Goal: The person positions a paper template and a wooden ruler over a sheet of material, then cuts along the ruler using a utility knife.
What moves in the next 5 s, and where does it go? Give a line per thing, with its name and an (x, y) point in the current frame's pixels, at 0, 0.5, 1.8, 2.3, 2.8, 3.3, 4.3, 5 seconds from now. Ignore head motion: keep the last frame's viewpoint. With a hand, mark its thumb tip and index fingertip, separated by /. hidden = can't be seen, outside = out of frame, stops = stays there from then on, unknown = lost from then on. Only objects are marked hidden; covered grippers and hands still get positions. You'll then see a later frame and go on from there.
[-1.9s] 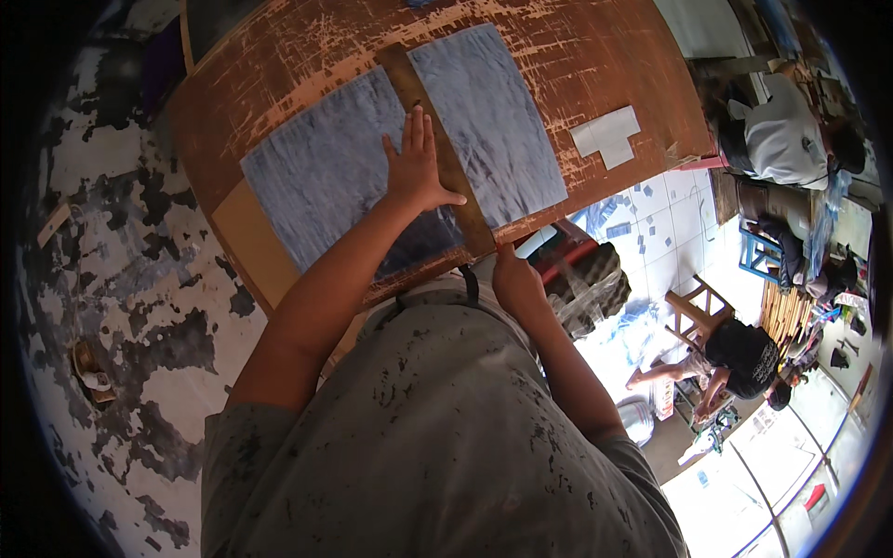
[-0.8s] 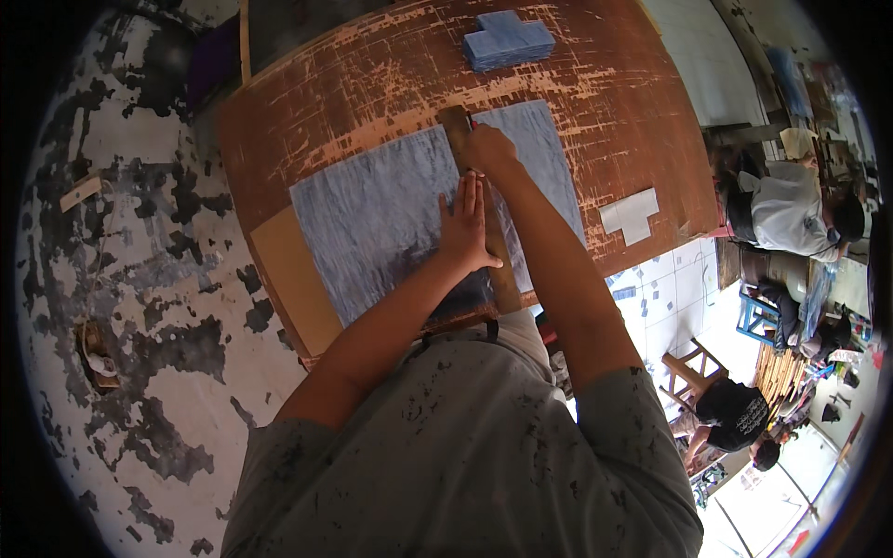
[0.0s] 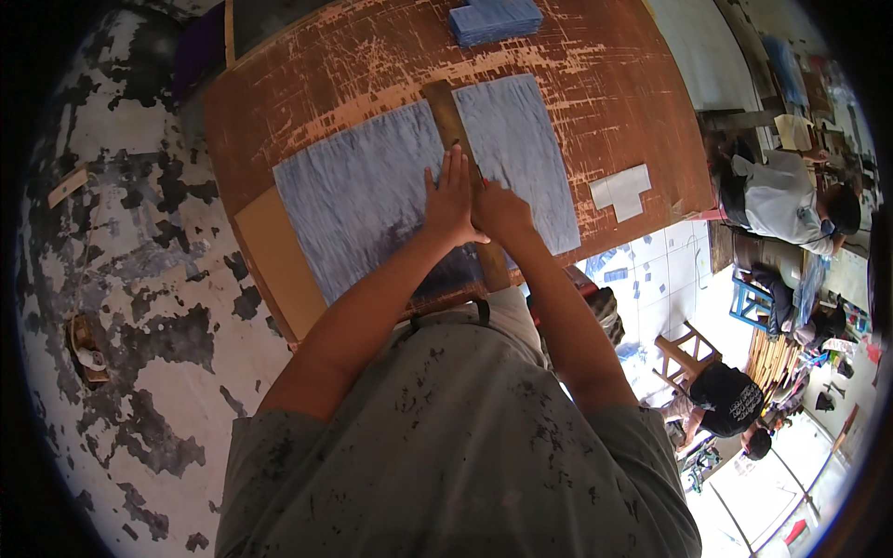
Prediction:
red utility knife: (480, 176) (510, 274) (472, 145) (510, 266) (506, 186) (461, 103) (517, 284) (463, 104)
right hand: (479, 201)/(491, 194) (513, 297)/(520, 290) (466, 169)/(483, 162) (512, 282)/(521, 283) (504, 204)/(514, 201) (456, 119)/(471, 116) (522, 301)/(531, 298) (458, 118)/(473, 115)

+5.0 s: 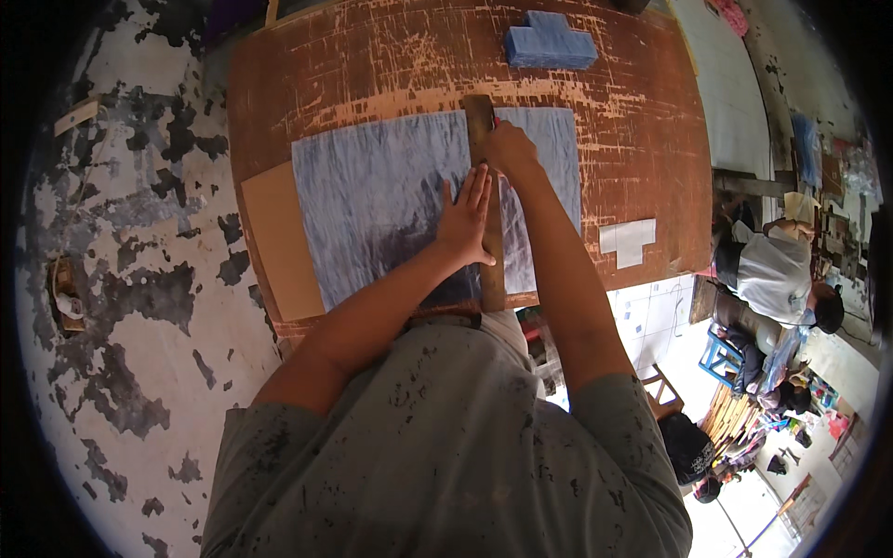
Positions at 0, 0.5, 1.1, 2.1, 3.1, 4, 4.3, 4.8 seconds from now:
red utility knife: (495, 121) (503, 241) (515, 293) (503, 213) (513, 164) (503, 235) (506, 294) (521, 251)
right hand: (488, 134)/(502, 134) (494, 264)/(505, 254) (515, 301)/(522, 310) (498, 231)/(509, 228) (510, 173)/(518, 181) (497, 251)/(509, 249) (506, 309)/(512, 309) (520, 260)/(525, 263)

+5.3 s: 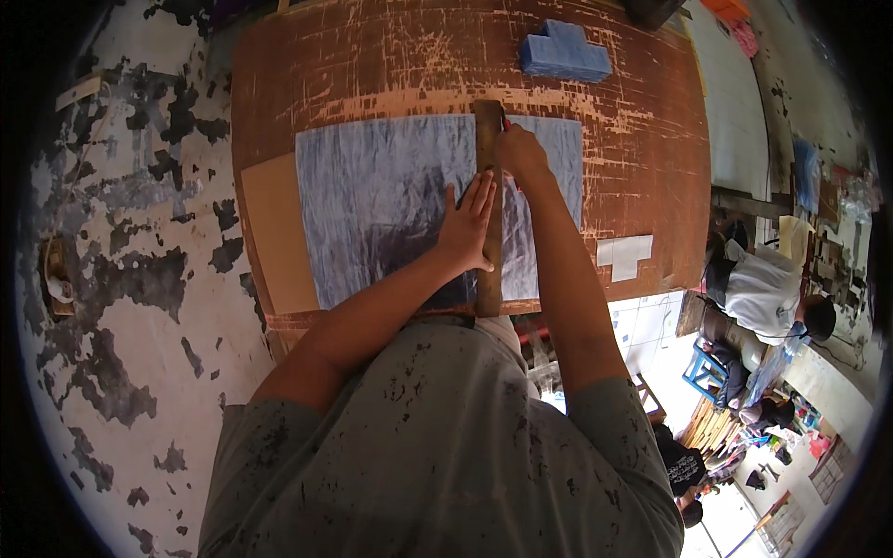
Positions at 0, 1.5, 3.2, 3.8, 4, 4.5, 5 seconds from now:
red utility knife: (504, 124) (516, 134) (524, 169) (504, 125) (511, 128) (503, 126) (502, 208)
right hand: (500, 135)/(512, 141) (514, 146)/(520, 156) (521, 193)/(529, 194) (501, 137)/(510, 142) (506, 138)/(516, 144) (493, 146)/(507, 145) (489, 235)/(505, 223)

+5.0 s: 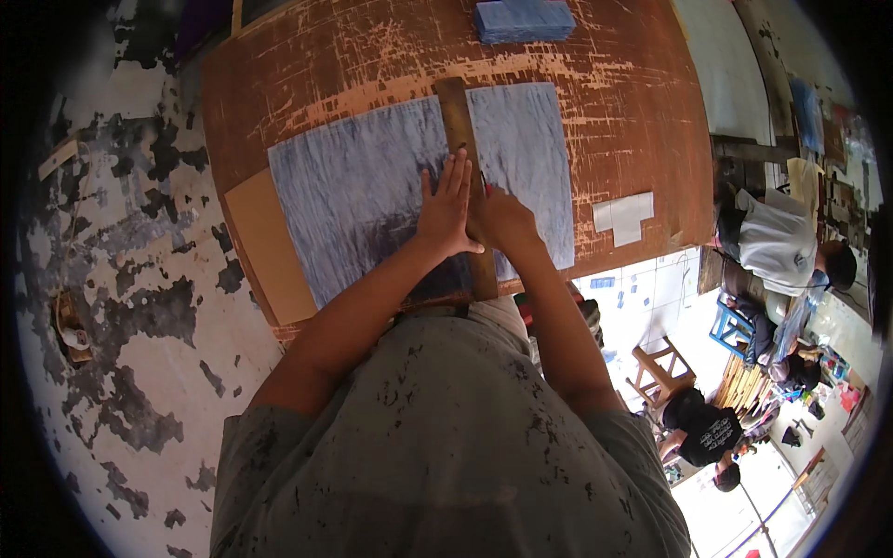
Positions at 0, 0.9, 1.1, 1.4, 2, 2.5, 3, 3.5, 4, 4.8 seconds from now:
red utility knife: (486, 186) (501, 294) (512, 268) (483, 121) (476, 139) (495, 238) (492, 176) (488, 115) (478, 117) (507, 261)
right hand: (476, 215)/(491, 200) (503, 313)/(508, 312) (512, 287)/(516, 280) (478, 134)/(490, 138) (468, 166)/(484, 156) (485, 257)/(496, 253) (510, 303)/(514, 304) (482, 125)/(494, 134) (474, 137)/(490, 137) (508, 276)/(518, 276)

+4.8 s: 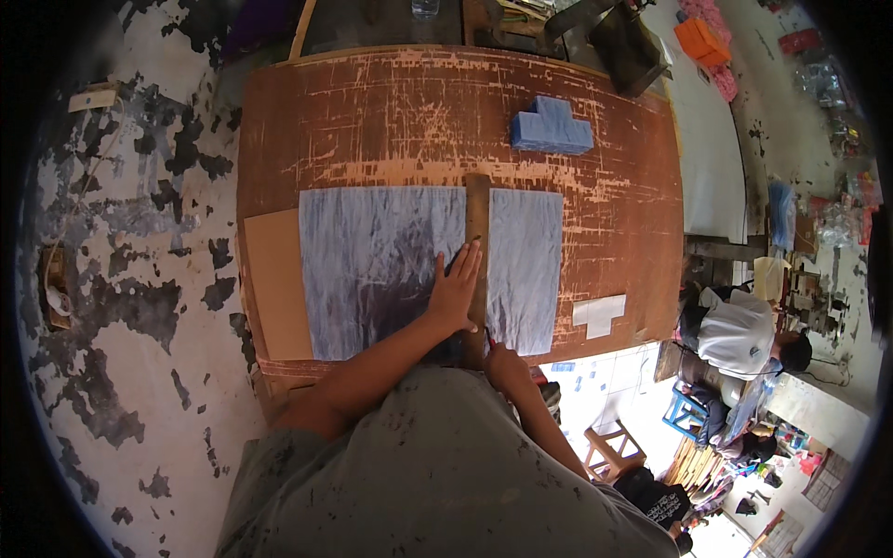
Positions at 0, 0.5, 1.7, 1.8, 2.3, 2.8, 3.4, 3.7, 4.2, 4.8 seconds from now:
red utility knife: (491, 340) (495, 196) (482, 291) (481, 298) (483, 339) (476, 371) (528, 351) (527, 338) (536, 328) (492, 345)
wooden ruler: (480, 272) (479, 271) (476, 284) (474, 284) (473, 285) (469, 284) (465, 284) (462, 280) (466, 263) (468, 262)
right hand: (491, 353)/(498, 354) (492, 207)/(499, 212) (471, 314)/(486, 303) (469, 321)/(485, 309) (471, 355)/(483, 350) (472, 388)/(477, 386) (511, 358)/(530, 353) (511, 347)/(534, 332) (521, 332)/(542, 320) (478, 356)/(494, 346)

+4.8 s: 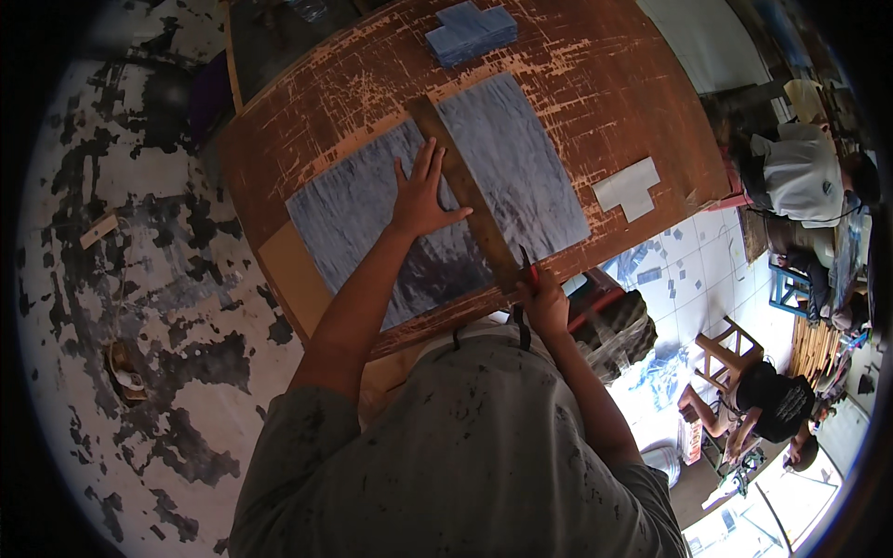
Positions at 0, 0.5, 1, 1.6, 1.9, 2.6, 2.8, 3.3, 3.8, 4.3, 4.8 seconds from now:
red utility knife: (530, 269) (531, 270) (532, 269) (530, 270) (529, 271) (529, 271) (530, 271) (524, 227) (447, 115) (457, 130) (491, 201)
right hand: (519, 286)/(533, 270) (521, 287)/(532, 270) (522, 286)/(530, 273) (524, 284)/(533, 269) (521, 286)/(528, 271) (522, 285)/(529, 272) (523, 285)/(530, 273) (521, 238)/(527, 236) (440, 130)/(458, 125) (453, 152)/(470, 144) (485, 222)/(496, 215)

